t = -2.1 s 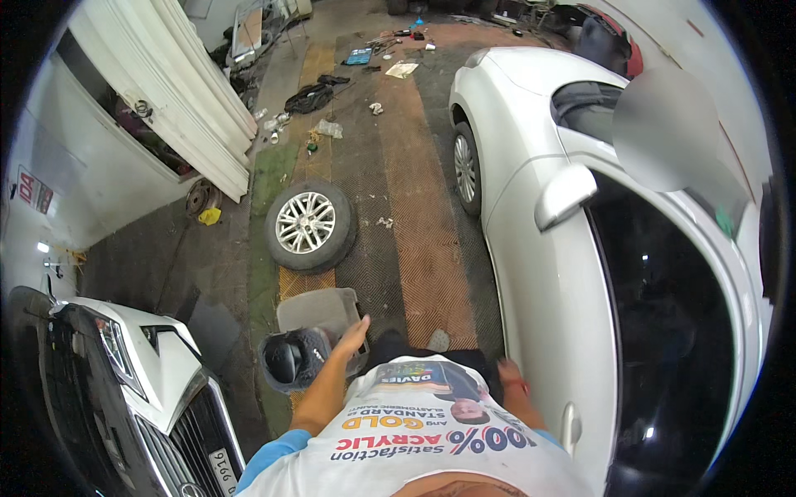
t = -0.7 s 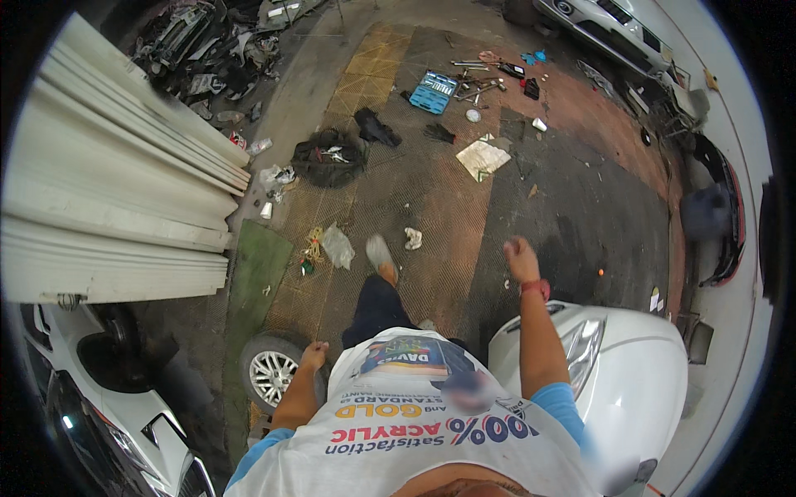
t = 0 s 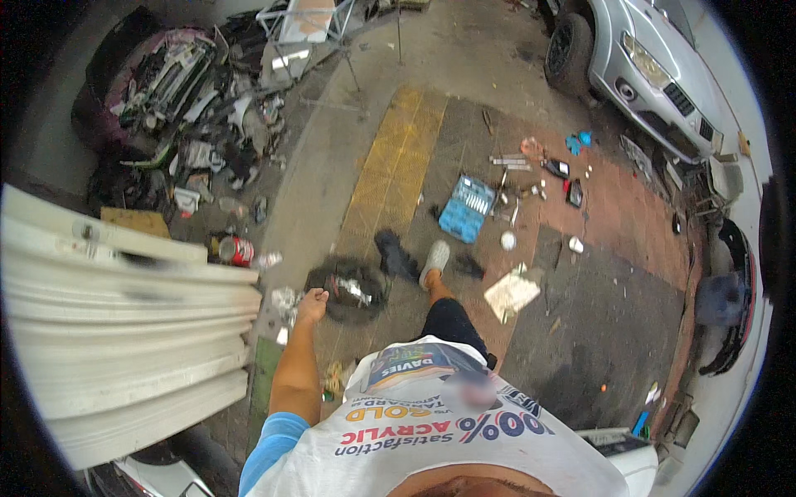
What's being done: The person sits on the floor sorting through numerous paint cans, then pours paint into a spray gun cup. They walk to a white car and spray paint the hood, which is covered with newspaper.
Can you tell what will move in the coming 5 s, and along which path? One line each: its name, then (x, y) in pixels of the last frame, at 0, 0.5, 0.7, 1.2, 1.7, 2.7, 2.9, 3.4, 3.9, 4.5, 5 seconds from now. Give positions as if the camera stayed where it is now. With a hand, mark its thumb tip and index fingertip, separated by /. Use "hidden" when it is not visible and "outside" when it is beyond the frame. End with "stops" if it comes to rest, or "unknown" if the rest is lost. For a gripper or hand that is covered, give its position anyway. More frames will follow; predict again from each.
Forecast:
left hand: (326, 294)/(321, 293) (351, 241)/(347, 245) (347, 185)/(343, 194) (411, 41)/(407, 47) outside outside outside outside outside outside outside
right hand: (500, 396)/(503, 396) (505, 109)/(510, 107) (492, 86)/(498, 88) (488, 123)/(491, 131) (501, 1)/(505, 4) outside/(520, 1) outside outside outside outside outside

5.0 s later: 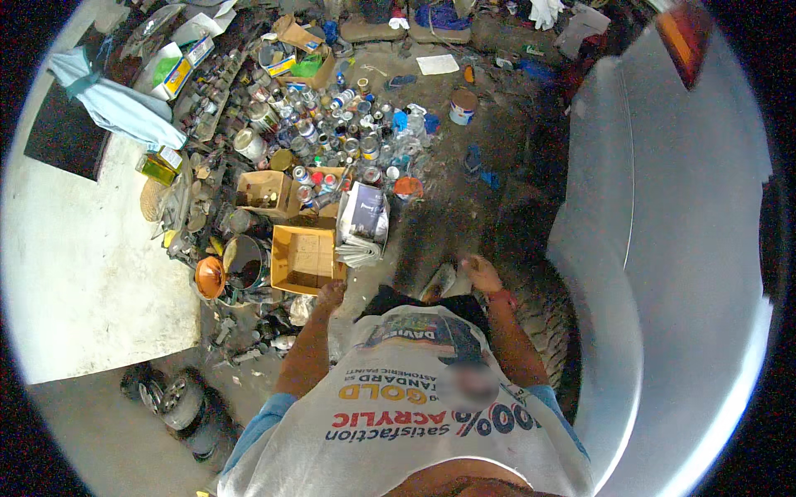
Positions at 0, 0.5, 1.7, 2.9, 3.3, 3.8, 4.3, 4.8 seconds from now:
left hand: (345, 284)/(340, 277) (380, 279)/(378, 281) (496, 64)/(497, 82) (402, 106)/(398, 113) (396, 101)/(384, 104) (423, 64)/(414, 65) (414, 68)/(407, 68) (394, 85)/(385, 88)
right hand: (462, 265)/(468, 257) (496, 144)/(499, 141) (448, 45)/(454, 48) (395, 106)/(385, 98) (394, 112)/(385, 105) (392, 120)/(385, 117) (372, 106)/(371, 102) (378, 108)/(372, 99)

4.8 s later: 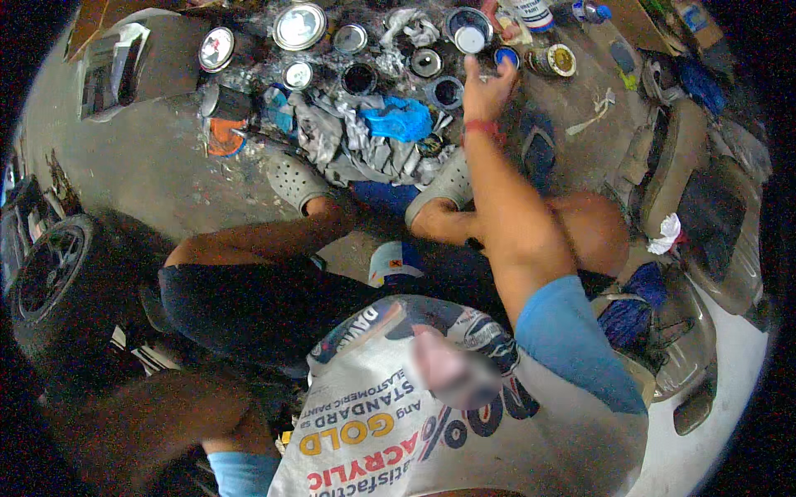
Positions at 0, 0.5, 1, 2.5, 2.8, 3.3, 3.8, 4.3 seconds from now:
tall white and blue K92 can: (532, 12) (532, 12) (532, 12) (532, 12) (532, 12) (532, 12) outside (526, 35)
left hand: (118, 267)/(106, 168) (143, 46)/(133, 25) (164, 40)/(155, 12) (154, 55)/(134, 35) (157, 60)/(144, 39) (176, 78)/(165, 48) (192, 93)/(181, 59) (200, 74)/(189, 43)
right hand: (463, 59)/(505, 56) (429, 99)/(462, 80) (449, 94)/(480, 62) (437, 110)/(459, 73) (441, 112)/(469, 77) (481, 10)/(522, 2) outside (523, 44)/(539, 6)

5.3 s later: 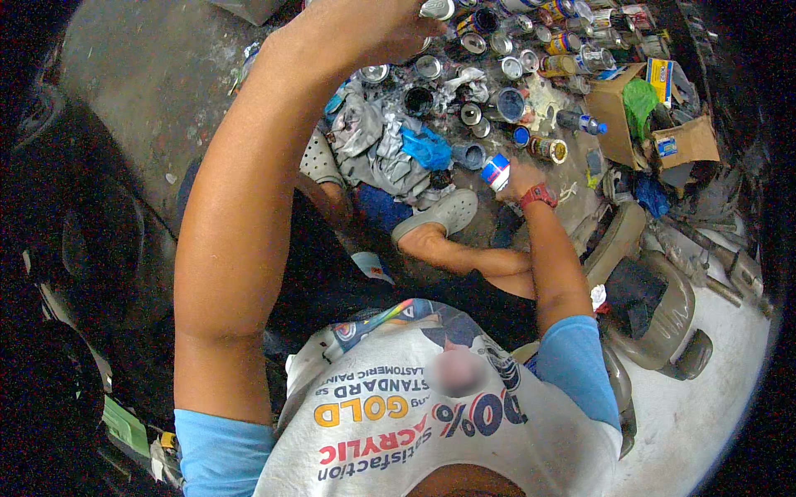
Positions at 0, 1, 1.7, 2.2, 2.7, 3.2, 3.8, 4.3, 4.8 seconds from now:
left hand: (433, 23)/outside (435, 19)/outside (436, 20)/outside (435, 21)/outside outside (421, 9)/outside (424, 13)/outside (415, 15)/outside (402, 37)/(407, 7)

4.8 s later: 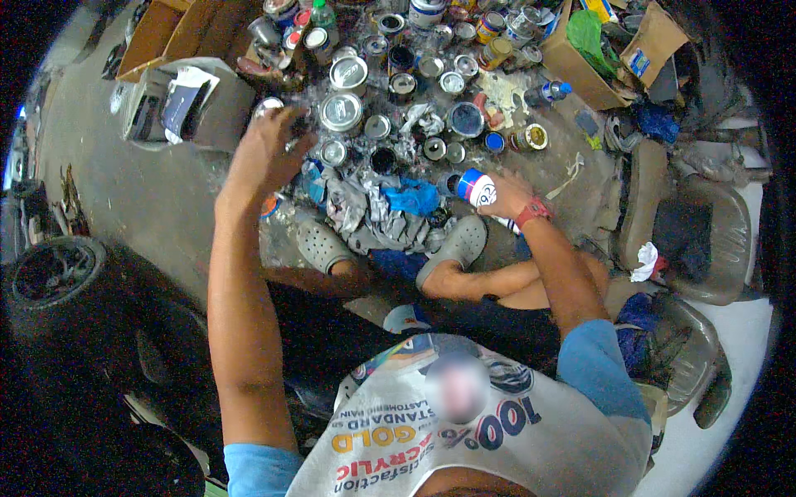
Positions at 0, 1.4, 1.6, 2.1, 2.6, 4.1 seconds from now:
tall white and blue K92 can: (483, 193) (510, 81) stops
left hand: (310, 140)/(302, 111) (371, 124)/(329, 112) (369, 123)/(331, 111) (369, 119)/(328, 107) (363, 105)/(322, 99) (363, 229)/(358, 219)
right hand: (484, 211)/(493, 177) outside outside outside outside (402, 261)/(400, 251)

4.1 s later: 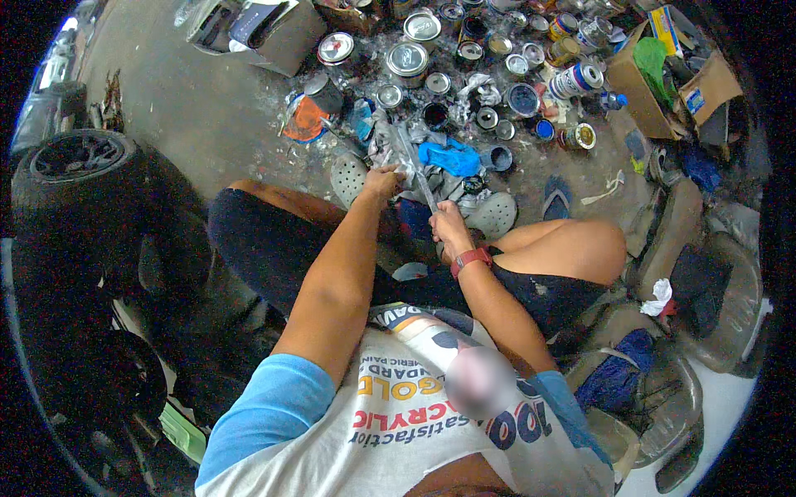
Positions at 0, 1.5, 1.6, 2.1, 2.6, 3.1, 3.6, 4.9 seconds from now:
long flat stirring stick: (417, 171) (441, 170) (416, 162) (423, 195) (422, 191) (419, 192) (487, 207) (529, 157)
grey paint-stained rag: (386, 150) (401, 153) (387, 149) (401, 156) (395, 151) (409, 172) (393, 146) (389, 145)
left hand: (404, 174)/(401, 166) (397, 149)/(395, 158) (391, 151)/(391, 158) (417, 165)/(414, 164) (410, 160)/(406, 157) (405, 162)/(401, 170) (383, 142)/(379, 148) (263, 72)/(266, 57)
right hand: (433, 215)/(434, 206) (453, 221)/(457, 221) (439, 202)/(438, 209) (439, 198)/(432, 210) (439, 194)/(431, 204) (425, 203)/(421, 217) (504, 237)/(498, 222) (525, 154)/(528, 155)

